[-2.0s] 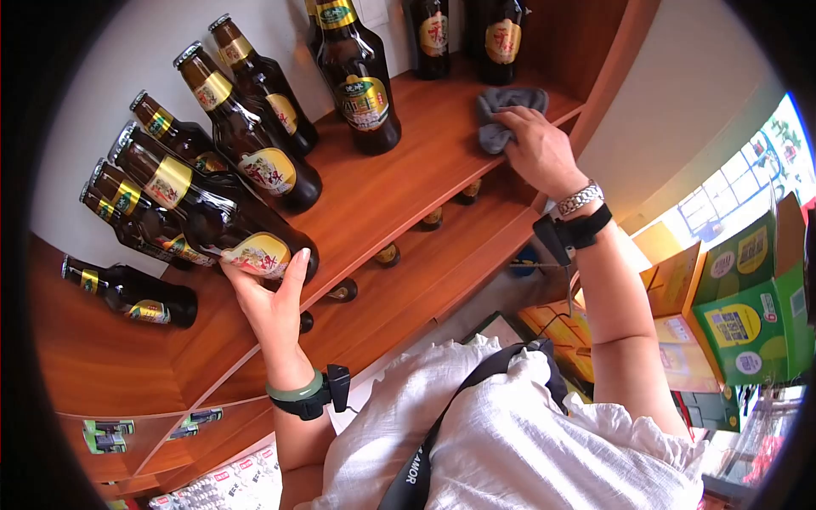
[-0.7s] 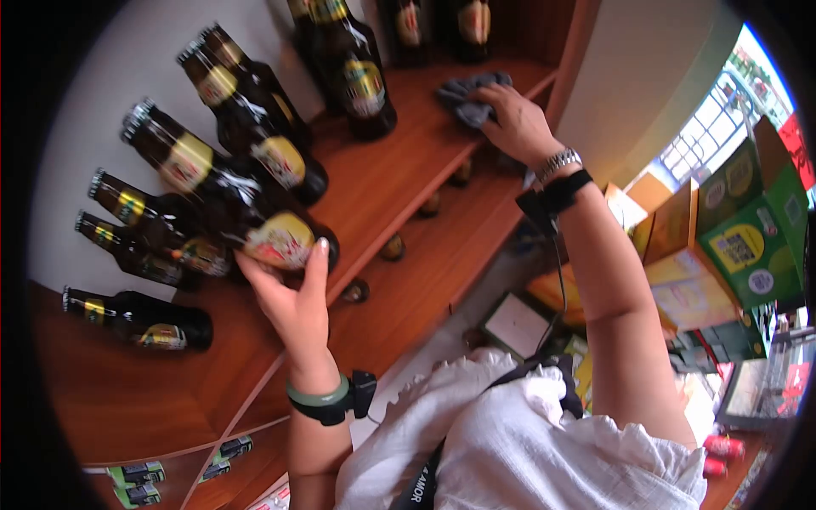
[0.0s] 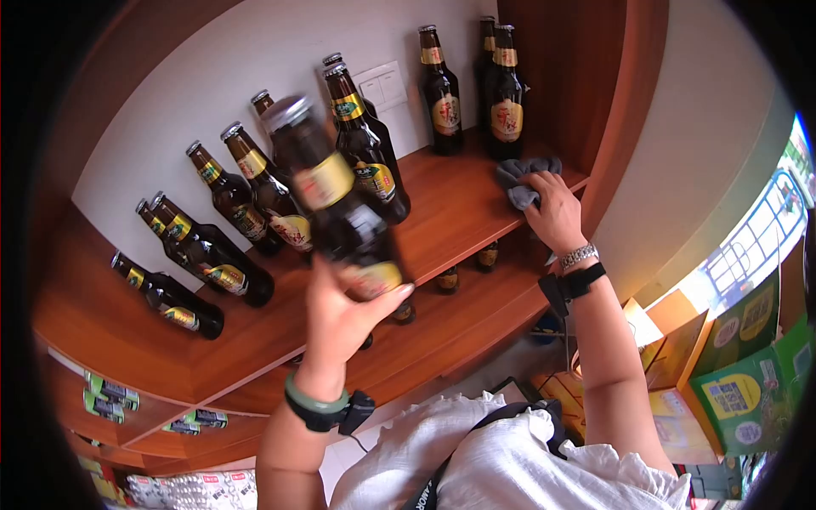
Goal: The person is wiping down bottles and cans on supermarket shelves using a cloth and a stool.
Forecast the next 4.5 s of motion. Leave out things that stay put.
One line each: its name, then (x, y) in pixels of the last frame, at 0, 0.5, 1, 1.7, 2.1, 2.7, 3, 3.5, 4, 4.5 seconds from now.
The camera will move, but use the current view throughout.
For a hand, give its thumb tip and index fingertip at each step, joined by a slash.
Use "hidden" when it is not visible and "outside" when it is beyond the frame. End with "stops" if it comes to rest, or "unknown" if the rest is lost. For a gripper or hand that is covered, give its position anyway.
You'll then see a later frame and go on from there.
brown beer bottle with yellow and red label: (347, 223) (452, 115) (444, 116) stops
brown beer bottle with yellow and red label: (505, 98) (505, 98) (505, 98) (505, 98) (499, 92) (510, 95) (527, 93) (423, 221) (430, 304) (401, 322)
gray cleaning cloth: (523, 177) (525, 177) (522, 176) (527, 176) (526, 181) (528, 176) (524, 195) (528, 196) (442, 245) (390, 271)
left hand: (402, 290)/(363, 244) (482, 157)/(443, 129) (475, 153)/(433, 127) (503, 156)/(479, 125) (523, 132)/(473, 106) (531, 132)/(492, 105) (550, 132)/(508, 92) (466, 287)/(424, 223) (442, 357)/(415, 290) (426, 357)/(387, 290)
right hand: (529, 198)/(524, 182) (532, 199)/(528, 183) (529, 199)/(524, 182) (529, 199)/(525, 181) (529, 199)/(522, 181) (529, 199)/(525, 180) (528, 200)/(527, 185) (546, 186)/(541, 174) (475, 271)/(462, 254) (396, 328)/(392, 270)

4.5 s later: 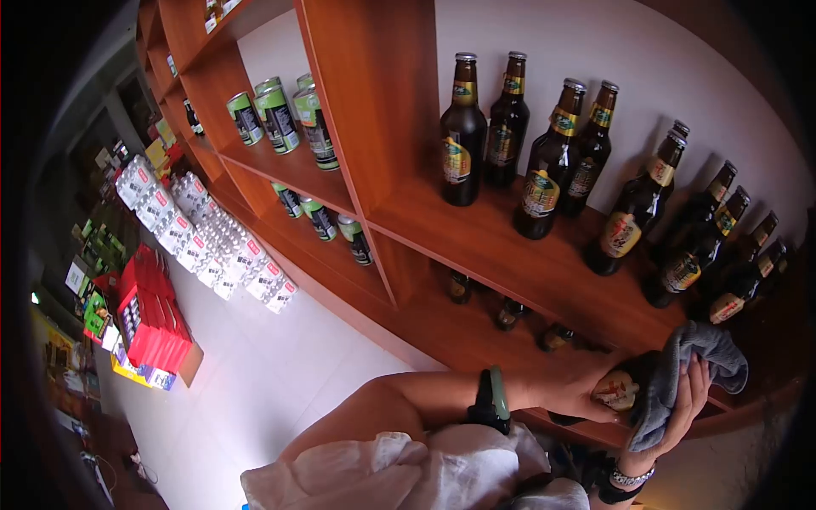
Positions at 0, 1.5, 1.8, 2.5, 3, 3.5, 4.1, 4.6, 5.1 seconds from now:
brown beer bottle with yellow and red label: (631, 386) (613, 358) (600, 359) (677, 376) (751, 369) (764, 343) (765, 324) (770, 319) (769, 318)
gray cleaning cloth: (686, 367) (729, 337) (731, 373) (662, 439) (669, 438) (698, 418) (717, 391) (724, 372) (722, 374)
left hand: (612, 419)/(636, 354) (574, 404)/(587, 337) (563, 405)/(575, 334) (630, 419)/(654, 356) (720, 403)/(742, 349) (738, 376)/(751, 332) (687, 403)/(715, 367) (635, 345)/(659, 328) (630, 344)/(645, 332)
right hand: (650, 397)/(684, 366) (727, 348)/(730, 340) (726, 381)/(726, 380) (654, 436)/(684, 414) (692, 398)/(724, 386) (723, 378)/(740, 371) (734, 346)/(753, 342) (735, 342)/(753, 336) (735, 341)/(750, 333)

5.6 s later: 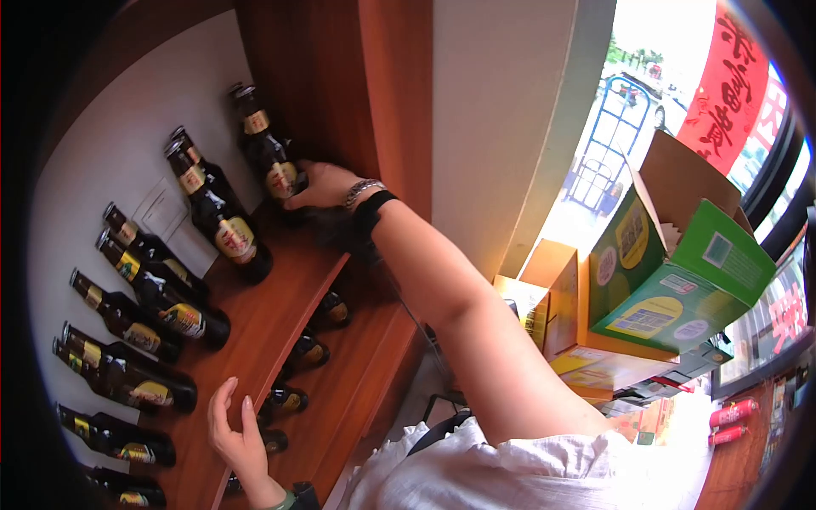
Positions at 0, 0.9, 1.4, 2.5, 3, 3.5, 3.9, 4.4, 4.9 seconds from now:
brown beer bottle with yellow and red label: (270, 157) (270, 163) (277, 186) (277, 186) (277, 186) (277, 186) (277, 186) (277, 186) hidden
gray cleaning cloth: (329, 227) (333, 227) (350, 309) hidden (350, 374) (334, 389) (321, 442) (306, 482) outside
left hand: (243, 401)/(232, 382) (242, 398)/(230, 385) (241, 397)/(228, 383) (197, 452)/(199, 454) (197, 450)/(198, 451) (195, 451)/(194, 451) (197, 457)/(195, 461) outside outside
right hand: (288, 210)/(297, 173) (285, 213)/(298, 176) (333, 267)/(333, 251) (358, 312)/(356, 302) (356, 369)/(350, 365) (345, 393)/(332, 385) (333, 447)/(322, 443) (311, 486)/(297, 476) outside

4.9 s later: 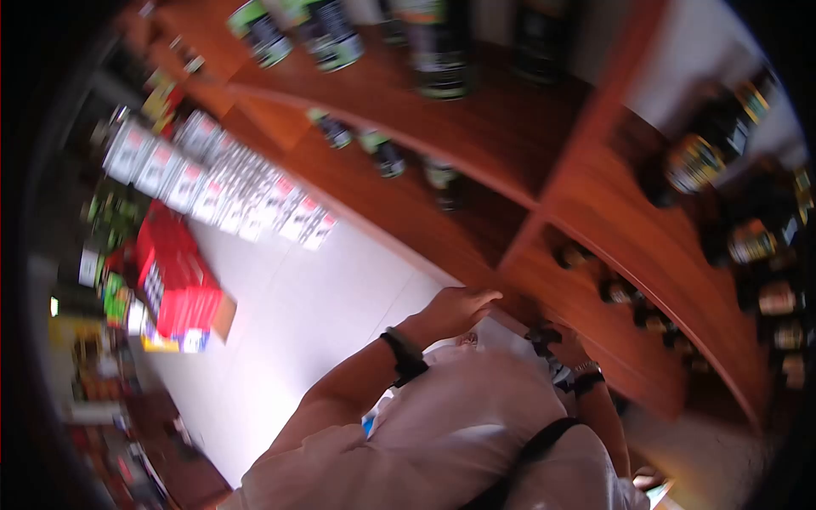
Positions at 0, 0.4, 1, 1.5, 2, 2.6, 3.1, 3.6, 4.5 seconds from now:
gray cleaning cloth: (546, 344) (529, 345) (466, 353) (342, 405) (321, 442) (335, 459) (319, 466) (295, 457) (324, 325)
blue plastic stool: (370, 425) (370, 425) (370, 425) (370, 425) (370, 425) (316, 495) (298, 501) (255, 492) (233, 311)
left hand: (486, 312)/(498, 294) (407, 382)/(404, 369) (394, 477)/(387, 470) (350, 491)/(347, 490) (361, 509)/outside outside/(360, 505) outside outside (259, 371)/(258, 372)
right hand: (551, 346)/(546, 329) (532, 337)/(518, 328) (462, 346)/(447, 341) (337, 402)/(334, 397) (316, 450)/(320, 440) (330, 476)/(330, 458) (312, 482)/(319, 465) (286, 473)/(291, 458) (304, 327)/(312, 314)

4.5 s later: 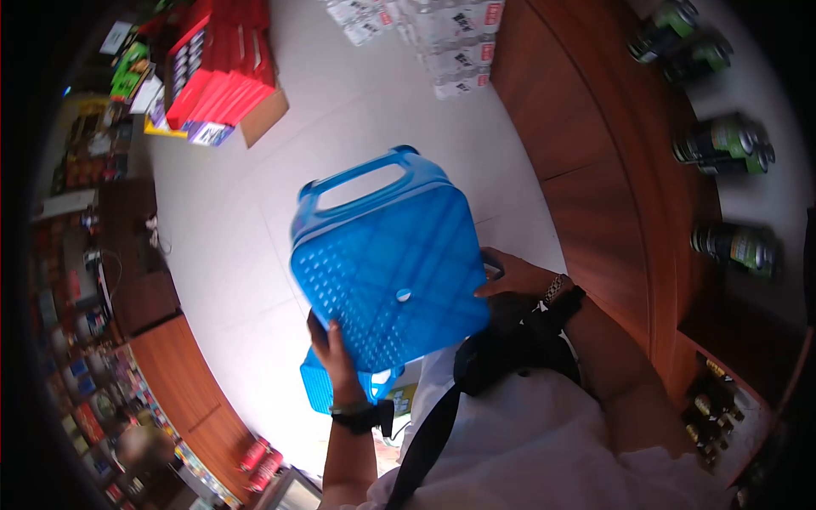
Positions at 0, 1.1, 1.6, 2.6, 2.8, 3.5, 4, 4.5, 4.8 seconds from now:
gray cleaning cloth: (505, 306) (506, 273) (468, 265) hidden hidden hidden hidden hidden hidden
blue plastic stool: (389, 268) (481, 204) (455, 196) (502, 189) stops
left hand: (333, 319)/(318, 304) (485, 166)/(476, 154) (464, 158)/(449, 140) (342, 378)/(352, 370) (373, 363)/(381, 351) (421, 292)/(435, 283) (468, 197)/(476, 182) (577, 16)/(586, 14) (576, 22)/(587, 20)
right hand: (475, 296)/(472, 253) (511, 246)/(512, 245) (466, 237)/(469, 237) (520, 430)/(516, 423) (501, 466)/(497, 463) (543, 466)/(539, 458) (581, 389)/(579, 378) (623, 266)/(615, 276) (635, 182)/(628, 187)

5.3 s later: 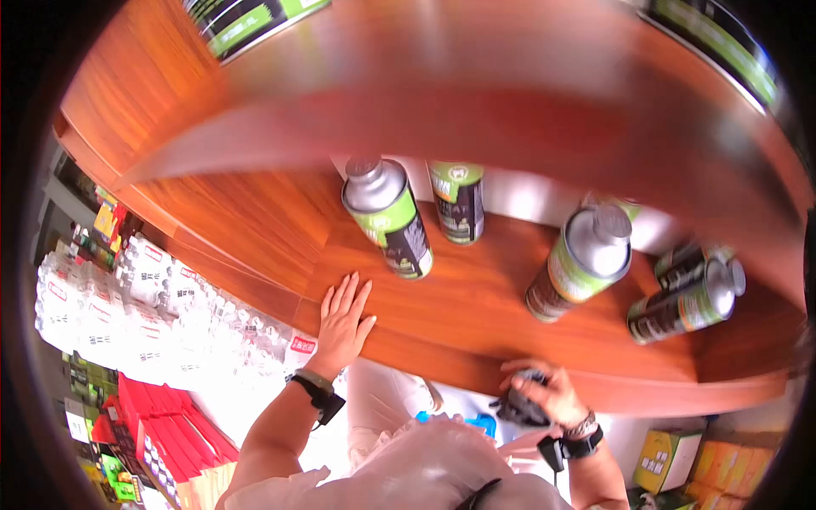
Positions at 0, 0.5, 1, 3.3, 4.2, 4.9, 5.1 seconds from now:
left hand: (373, 319)/(368, 282) (367, 321)/(361, 293) outside unknown
right hand: (514, 383)/(506, 372) (533, 364)/(528, 368) (535, 365)/(531, 367) unknown

